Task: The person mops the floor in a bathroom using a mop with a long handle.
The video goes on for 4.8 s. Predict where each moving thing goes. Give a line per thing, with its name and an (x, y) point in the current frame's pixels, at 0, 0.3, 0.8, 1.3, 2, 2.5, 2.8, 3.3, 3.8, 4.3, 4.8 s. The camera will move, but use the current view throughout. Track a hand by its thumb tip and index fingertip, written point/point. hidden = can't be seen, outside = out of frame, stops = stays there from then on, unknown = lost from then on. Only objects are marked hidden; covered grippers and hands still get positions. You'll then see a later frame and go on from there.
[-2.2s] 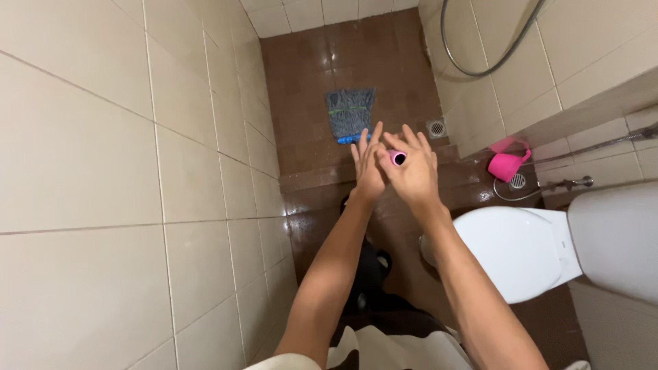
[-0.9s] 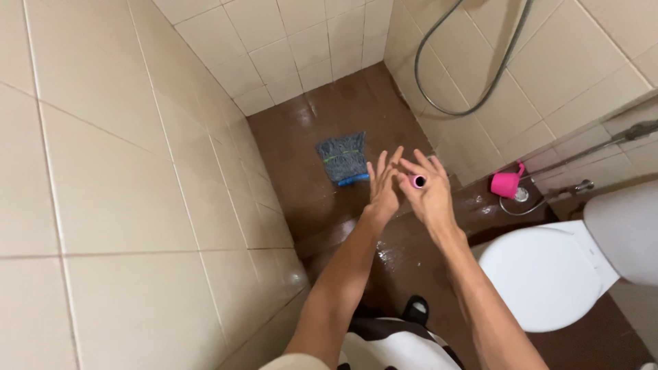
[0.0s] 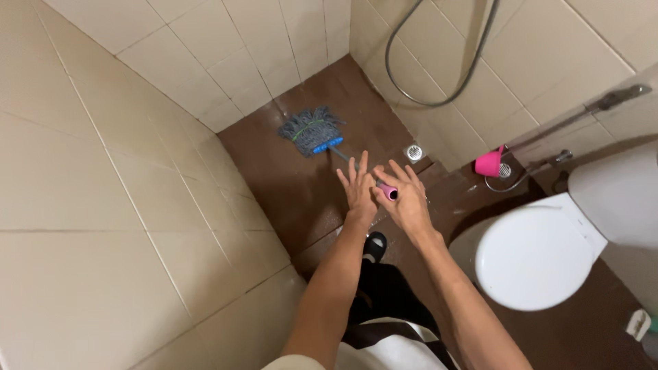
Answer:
string mop with long gray handle: (326, 144) (326, 132) (307, 84) (289, 30) (311, 10) (313, 10) (310, 6) (380, 10) (402, 31) (389, 30) outside
left hand: (381, 179)/(382, 166) (378, 164)/(385, 146) (365, 112)/(368, 97) (347, 62)/(349, 48) (372, 33)/(374, 29) (380, 58)/(389, 49) (379, 61)/(400, 34) (439, 64)/(452, 39) (442, 100)/(460, 88) (435, 91)/(438, 90) (414, 54)/(418, 55)
right hand: (375, 194)/(376, 170) (372, 167)/(376, 144) (349, 109)/(354, 87) (326, 51)/(331, 29) outside (364, 11)/outside outside outside (461, 21)/(502, 7) (439, 17)/(485, 12) outside

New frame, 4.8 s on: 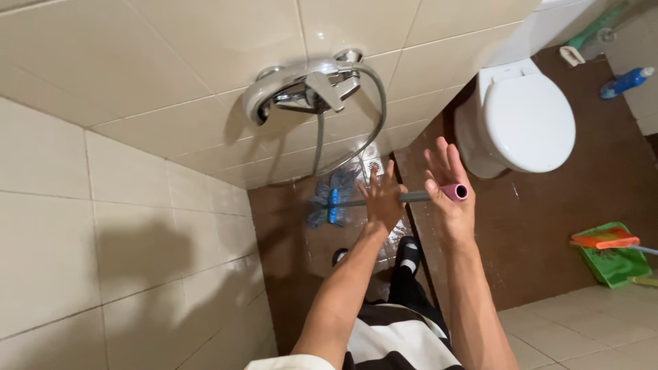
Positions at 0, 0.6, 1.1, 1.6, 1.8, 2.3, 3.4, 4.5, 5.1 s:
string mop with long gray handle: (334, 206) (282, 211) (275, 212) (307, 222) (329, 228) (419, 259) (452, 266) (289, 204) (242, 206)
left hand: (401, 199)/(405, 196) (344, 209)/(350, 200) (343, 211)/(345, 199) (388, 218)/(384, 206) (415, 221)/(410, 203) (475, 238)/(472, 220) (482, 278)/(496, 267) (362, 215)/(363, 220) (311, 211)/(318, 199)
right hand: (427, 181)/(449, 145) (362, 189)/(384, 148) (365, 187)/(388, 159) (425, 202)/(438, 169) (462, 212)/(479, 175) (534, 245)/(562, 199) (562, 295)/(582, 265) (392, 215)/(403, 190) (325, 205)/(343, 171)

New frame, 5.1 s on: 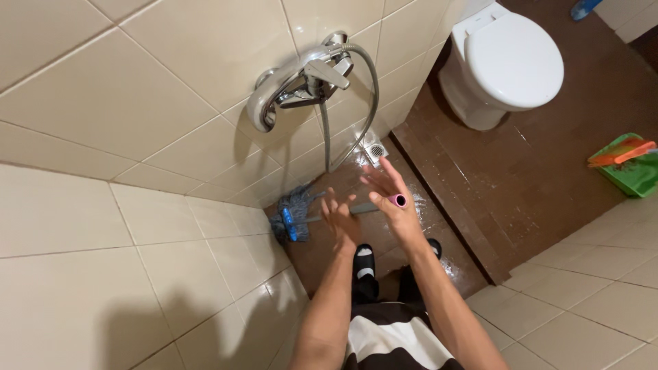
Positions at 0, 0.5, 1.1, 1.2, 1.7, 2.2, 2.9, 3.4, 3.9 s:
string mop with long gray handle: (290, 223) (299, 225) (378, 208) (398, 204) (516, 214) (526, 226) (467, 221) (391, 202) (327, 203)
left hand: (351, 210)/(354, 197) (368, 210)/(364, 196) (442, 190)/(436, 176) (458, 183)/(454, 171) (547, 219)/(551, 193) (557, 231)/(568, 212) (507, 222)/(512, 213) (450, 212)/(455, 207) (389, 207)/(398, 201)
right hand: (370, 196)/(376, 160) (396, 194)/(412, 155) (491, 185)/(510, 129) (514, 183)/(534, 127) (625, 212)/(657, 151) (646, 212)/outside (585, 201)/(614, 163) (506, 198)/(530, 156) (427, 185)/(440, 149)

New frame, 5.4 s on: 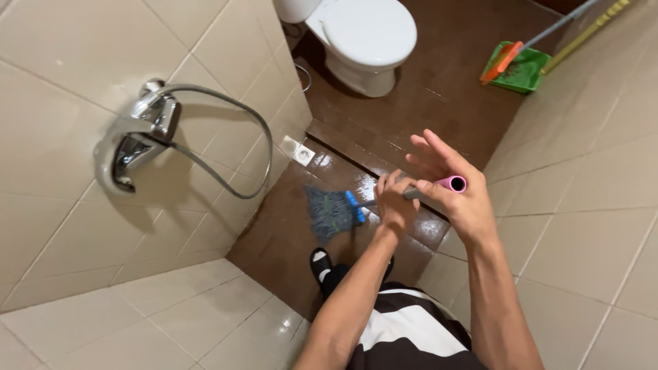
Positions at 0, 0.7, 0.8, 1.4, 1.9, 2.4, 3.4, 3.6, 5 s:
string mop with long gray handle: (354, 207) (414, 208) (410, 211) (335, 221) (267, 225) (226, 235) (234, 243) (263, 235) (460, 263)
left hand: (413, 197)/(414, 185) (461, 226)/(457, 218) (461, 231)/(458, 223) (400, 235)/(406, 229) (342, 226)/(346, 218) (298, 223)/(302, 215) (317, 233)/(314, 200) (338, 234)/(344, 194) (496, 290)/(484, 249)
right hand: (419, 186)/(427, 131) (454, 229)/(451, 196) (453, 232)/(451, 201) (410, 239)/(409, 206) (340, 225)/(345, 191) (274, 220)/(276, 187) (317, 222)/(327, 183) (352, 225)/(369, 185) (498, 313)/(516, 277)

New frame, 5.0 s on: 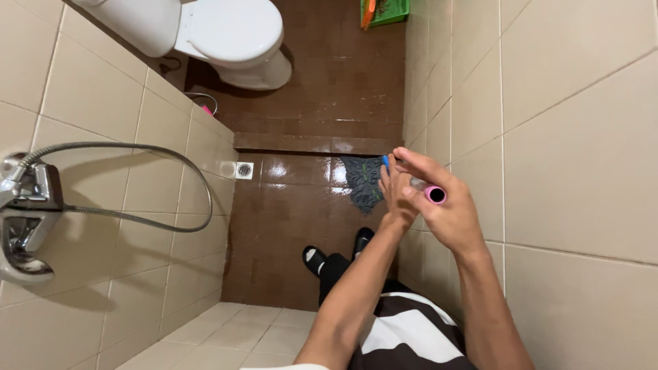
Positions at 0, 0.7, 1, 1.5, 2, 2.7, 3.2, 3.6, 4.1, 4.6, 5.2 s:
string mop with long gray handle: (378, 172) (371, 176) (347, 187) (301, 197) (243, 210) (200, 225) (192, 225) (208, 213) (255, 182) (338, 156) (379, 153)
left hand: (432, 180)/(407, 152) (430, 183)/(423, 164) (405, 193)/(417, 183) (379, 201)/(382, 182) (307, 201)/(308, 184) (274, 209)/(266, 193) (273, 203)/(263, 188) (292, 188)/(279, 166) (333, 164)/(324, 141) (401, 150)/(406, 131) (427, 159)/(432, 147)
right hand: (403, 191)/(401, 152) (411, 198)/(405, 171) (418, 189)/(413, 160) (394, 181)/(395, 146) (292, 176)/(289, 152) (239, 196)/(234, 173) (240, 194)/(235, 173) (252, 159)/(250, 126) (303, 131)/(302, 86) (393, 114)/(399, 68) (426, 128)/(431, 96)

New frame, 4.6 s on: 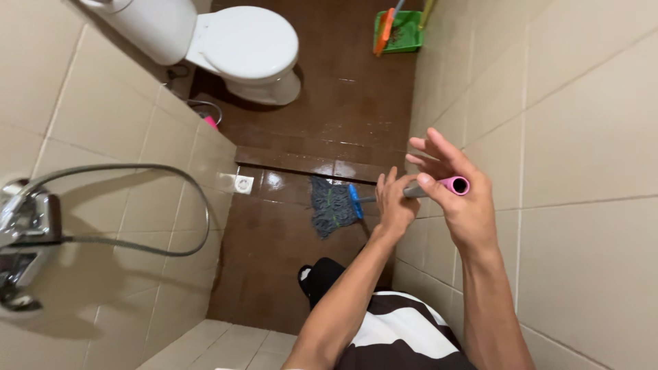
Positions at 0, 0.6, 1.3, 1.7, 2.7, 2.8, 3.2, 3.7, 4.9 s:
string mop with long gray handle: (354, 201) (394, 197) (338, 181) (286, 171) (217, 169) (215, 170) (216, 173) (249, 189) (422, 285)
left hand: (415, 193)/(420, 176) (438, 203)/(444, 191) (392, 199)/(398, 183) (348, 191)/(362, 174) (293, 196)/(296, 178) (291, 195)/(296, 177) (296, 205)/(298, 181) (318, 213)/(327, 188) (463, 286)/(477, 270)
right hand: (421, 178)/(429, 132) (449, 188)/(456, 156) (384, 169)/(390, 145) (352, 155)/(367, 126) (289, 162)/(296, 144) (289, 163)/(296, 145) (293, 175)/(302, 152) (331, 194)/(342, 163) (530, 316)/(556, 274)

